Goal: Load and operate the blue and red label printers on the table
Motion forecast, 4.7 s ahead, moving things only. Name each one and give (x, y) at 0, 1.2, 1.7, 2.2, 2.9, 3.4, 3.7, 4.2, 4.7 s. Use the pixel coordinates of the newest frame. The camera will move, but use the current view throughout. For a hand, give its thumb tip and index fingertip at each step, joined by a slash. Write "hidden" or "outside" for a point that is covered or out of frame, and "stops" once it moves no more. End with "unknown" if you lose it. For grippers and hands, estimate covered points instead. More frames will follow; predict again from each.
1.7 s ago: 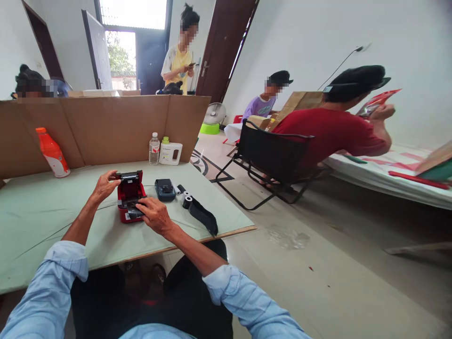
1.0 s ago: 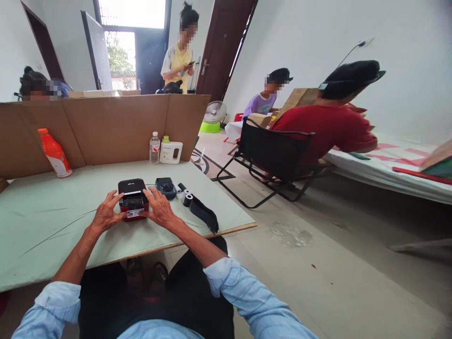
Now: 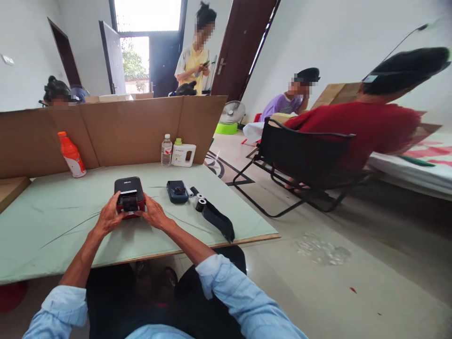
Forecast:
red and black label printer: (129, 196) (106, 198) stops
small blue label printer: (177, 191) (177, 191) (177, 191) (177, 191) (177, 188) (175, 188) (160, 196) (153, 202) (154, 202)
left hand: (125, 211)/(120, 192) (105, 213)/(96, 196) (105, 212)/(98, 195) (102, 213)/(98, 195) (170, 200)/(166, 187) (173, 196)/(171, 185) (159, 206)/(153, 190) (148, 206)/(145, 194) (147, 202)/(147, 194)

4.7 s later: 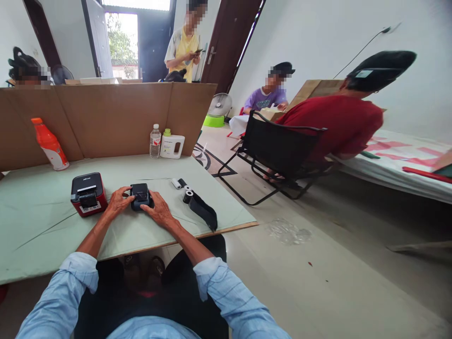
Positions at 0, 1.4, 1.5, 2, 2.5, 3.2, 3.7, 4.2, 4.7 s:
left hand: (133, 197)/(133, 188) (135, 198)/(140, 193) (134, 198)/(140, 193) (139, 206)/(137, 188) (139, 210)/(133, 185) (130, 192)/(134, 190) (128, 196)/(135, 195) (129, 198)/(134, 199) (132, 194)/(132, 191)
right hand: (142, 205)/(145, 190) (146, 197)/(141, 190) (147, 197)/(141, 192) (147, 198)/(141, 192) (146, 199)/(141, 191) (144, 199)/(143, 186) stops

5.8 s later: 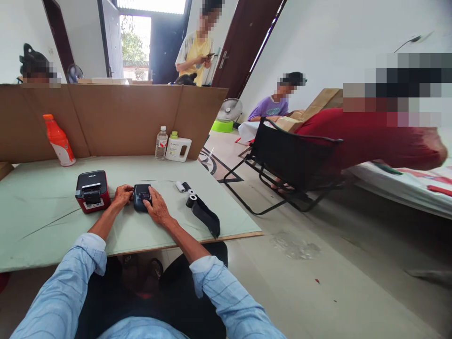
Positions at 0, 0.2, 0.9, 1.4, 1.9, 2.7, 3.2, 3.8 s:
left hand: (135, 192)/(135, 189) (135, 194)/(135, 191) (136, 193)/(133, 194) (135, 195)/(136, 190) (135, 196)/(138, 185) (135, 193)/(139, 181) (140, 193)/(142, 182) (142, 193)/(144, 184)
right hand: (144, 201)/(148, 187) (144, 201)/(148, 187) (144, 201)/(148, 187) (144, 201)/(148, 187) (145, 201)/(150, 187) (146, 201)/(150, 187) (147, 201)/(145, 192) (147, 205)/(144, 199)

